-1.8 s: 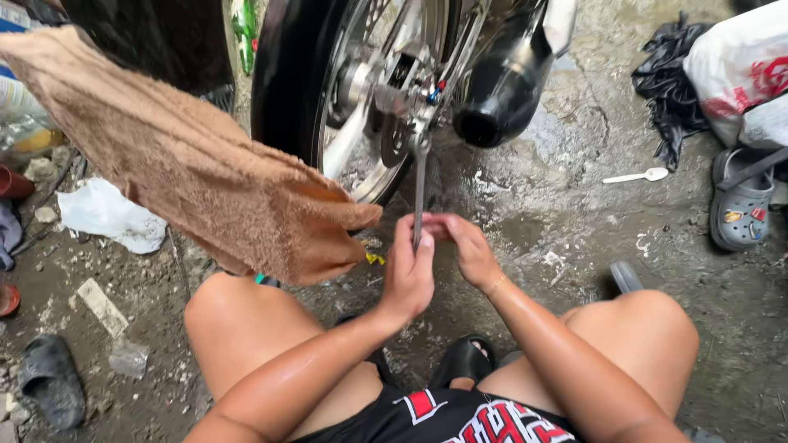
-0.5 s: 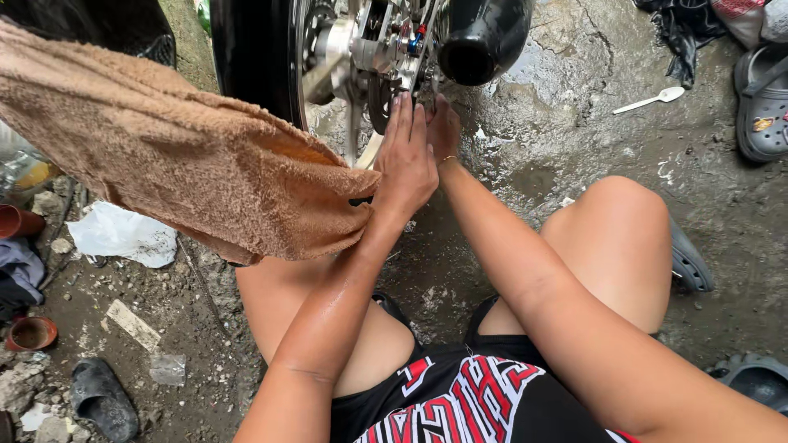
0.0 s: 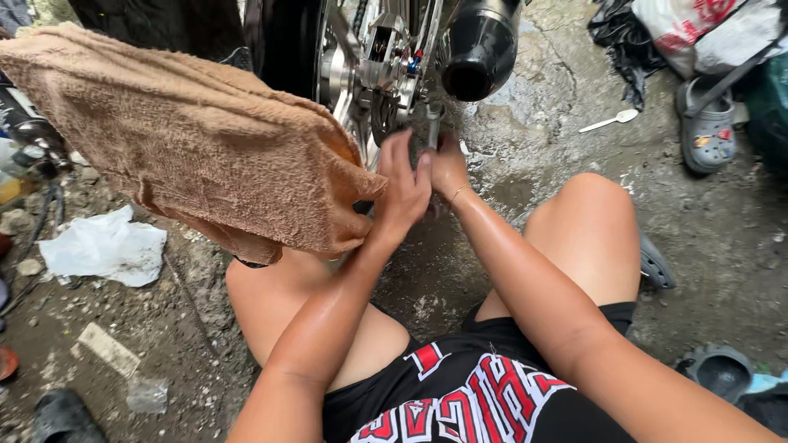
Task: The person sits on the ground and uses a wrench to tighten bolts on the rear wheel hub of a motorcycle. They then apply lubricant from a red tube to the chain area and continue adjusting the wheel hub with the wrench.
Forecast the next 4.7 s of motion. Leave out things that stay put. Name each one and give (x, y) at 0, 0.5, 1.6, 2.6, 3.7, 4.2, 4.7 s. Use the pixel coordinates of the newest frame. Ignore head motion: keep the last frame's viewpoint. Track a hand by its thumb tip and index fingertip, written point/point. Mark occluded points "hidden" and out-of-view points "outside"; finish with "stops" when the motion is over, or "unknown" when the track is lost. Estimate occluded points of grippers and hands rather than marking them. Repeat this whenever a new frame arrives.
silver open-ended wrench: (432, 141) (434, 134) (419, 122) (405, 113) (405, 122) hidden hidden
left hand: (420, 162)/(406, 138) (447, 191)/(441, 167) (426, 106)/(430, 98) (416, 104)/(420, 98) (415, 111)/(423, 103) (412, 116)/(416, 104) (411, 123)/(415, 108)
right hand: (426, 149)/(434, 133) (432, 131)/(444, 125) (453, 123)/(450, 130) (370, 15)/(377, 34) outside/(406, 14) (387, 113)/(368, 93) (354, 144)/(365, 141)

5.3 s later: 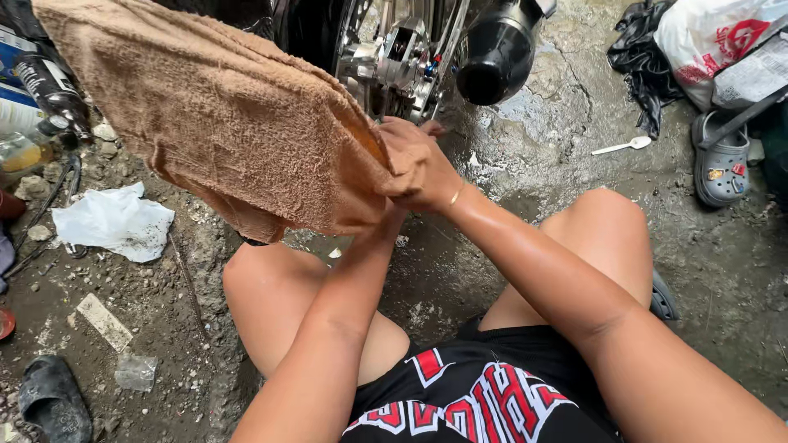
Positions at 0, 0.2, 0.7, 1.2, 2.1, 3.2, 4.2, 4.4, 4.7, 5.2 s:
silver open-ended wrench: hidden (423, 149) (416, 186) (401, 211) (411, 183) (422, 204) (443, 155) (442, 144) (442, 126) (442, 129)
left hand: (412, 142)/(414, 124) (425, 142)/(429, 126) (429, 172)/(431, 159) (417, 196)/(421, 190) (423, 178)/(427, 163) (434, 194)/(438, 177) (436, 178)/(443, 185) (433, 163)/(439, 176) (438, 147)/(436, 164) (427, 169)/(429, 168)
right hand: (386, 185)/(378, 146) (434, 156)/(439, 148) (443, 103)/(444, 102) (403, 153)/(406, 151) (422, 72)/(431, 72) (446, 165)/(422, 190) (439, 135)/(434, 145) (438, 128)/(436, 143) (436, 118)/(435, 134) (422, 137)/(427, 140)

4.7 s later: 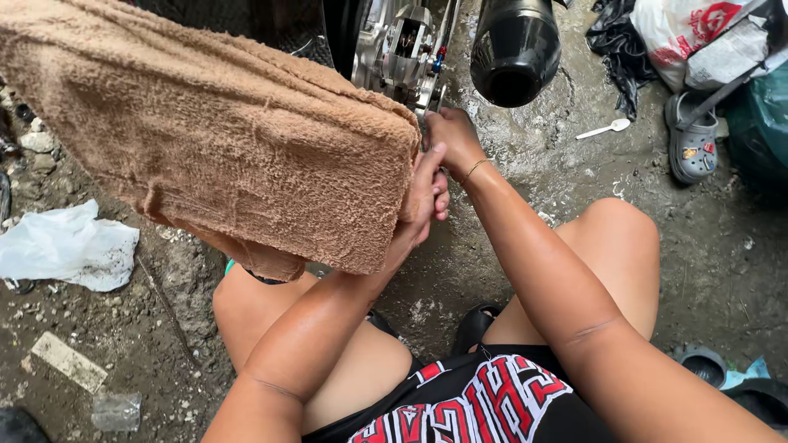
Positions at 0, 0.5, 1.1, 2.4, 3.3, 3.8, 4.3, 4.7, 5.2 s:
silver open-ended wrench: (438, 123) (435, 123) (435, 179) (406, 169) hidden hidden (417, 139) (425, 190) (426, 204)
small silver bolt: (440, 100) (440, 100) (440, 100) (435, 86) (430, 92) (428, 94) (425, 96) (423, 97) (420, 103)
left hand: (439, 152)/(435, 170) (421, 170)/(422, 168) (445, 192)/(431, 186) (407, 182)/(411, 191) (426, 151)/(420, 146) (436, 133)/(429, 129) (426, 145)/(426, 157) (437, 191)/(437, 202) (434, 214)/(424, 230)
right hand: (429, 112)/(427, 129) (412, 132)/(417, 135) (438, 105)/(439, 94) (434, 77)/(436, 93) (444, 145)/(451, 138) (436, 151)/(435, 156) (451, 124)/(445, 128) (428, 84)/(431, 102) (431, 87)/(436, 99)

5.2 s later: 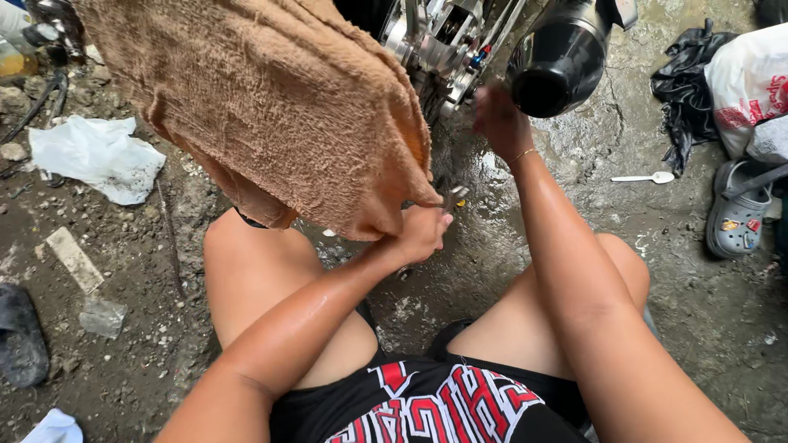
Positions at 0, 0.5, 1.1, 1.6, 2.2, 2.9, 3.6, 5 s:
silver open-ended wrench: (448, 203) (464, 202) (465, 202) (462, 201) (460, 206) (458, 201) (471, 200) outside
left hand: (453, 214)/(440, 228) (466, 213)/(454, 222) (463, 213)/(451, 221) (461, 214)/(449, 223) (460, 215)/(448, 225) (458, 208)/(445, 219) (471, 215)/(454, 225) outside
right hand: (483, 90)/(483, 104) (476, 103)/(486, 100) (482, 91)/(484, 102) (481, 97)/(488, 95) (478, 99)/(482, 93) (485, 103)/(487, 95) (488, 122)/(498, 101) outside

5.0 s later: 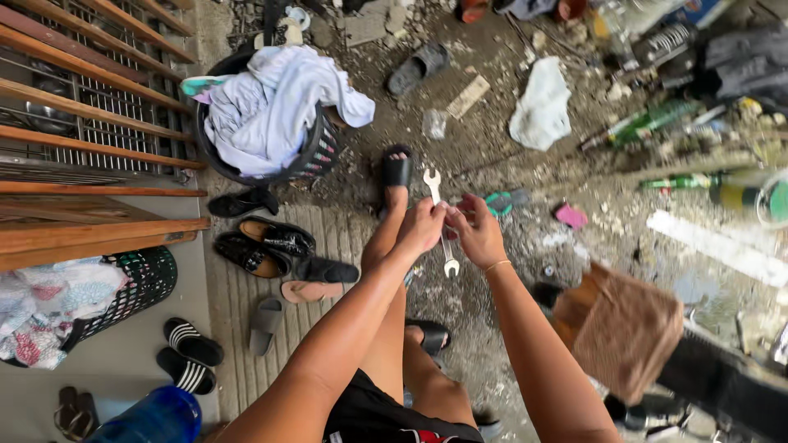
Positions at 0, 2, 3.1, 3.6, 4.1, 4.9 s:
silver open-ended wrench: (441, 223) (290, 22) (410, 31) (388, 58) (385, 81) (449, 301)
red threadlocker bottle: hidden hidden (422, 56) (416, 80) (406, 104) (422, 317)
white bottle cap: hidden hidden (458, 13) (410, 36) (411, 63) (474, 356)
left hand: (443, 202)/(436, 211) (297, 24)/(305, 32) (418, 50)/(414, 53) (410, 69)/(409, 85) (405, 97)/(400, 107) (423, 317)/(433, 317)
right hand: (452, 209)/(461, 196) outside (470, 89)/(508, 79) (415, 89)/(463, 84) (406, 127)/(444, 129) (469, 347)/(468, 358)

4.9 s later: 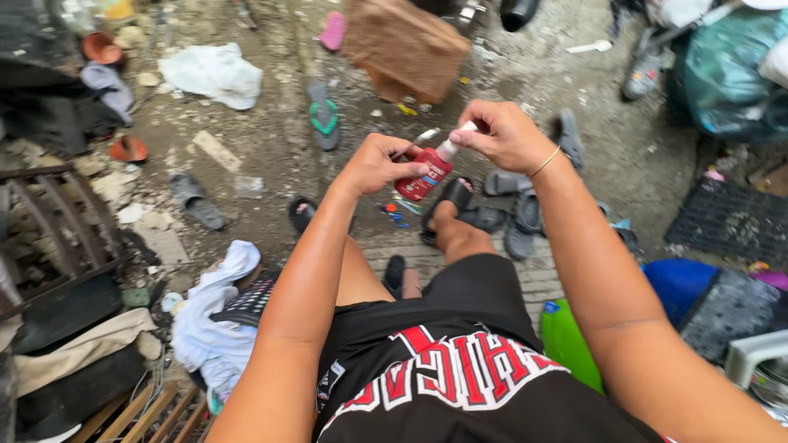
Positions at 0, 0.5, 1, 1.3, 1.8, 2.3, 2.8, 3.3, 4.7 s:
silver open-ended wrench: (412, 145) (545, 124) (553, 98) (545, 82) (534, 91) (508, 55) (508, 36) (500, 59) (474, 62)
red threadlocker bottle: (424, 174) (556, 152) (563, 127) (550, 115) (535, 126) (528, 77) (524, 51) (512, 70) (483, 78)
white bottle cap: (462, 134) (601, 122) (605, 100) (610, 75) (665, 50) (591, 55) (553, 34) hidden (507, 59)
left hand: (424, 172)/(425, 161) (555, 150)/(550, 141) (566, 124)/(559, 118) (558, 108)/(553, 104) (537, 110)/(532, 117) (525, 65)/(524, 65) (521, 43)/(518, 40) (509, 64)/(504, 64) (485, 78)/(477, 71)
right hand: (454, 138)/(463, 138) (607, 117)/(608, 110) (609, 92)/(606, 90) (612, 73)/(602, 73) (663, 42)/(660, 56) (582, 56)/(585, 51) (549, 34)/(552, 15) (515, 63)/(528, 36) (496, 61)/(490, 56)

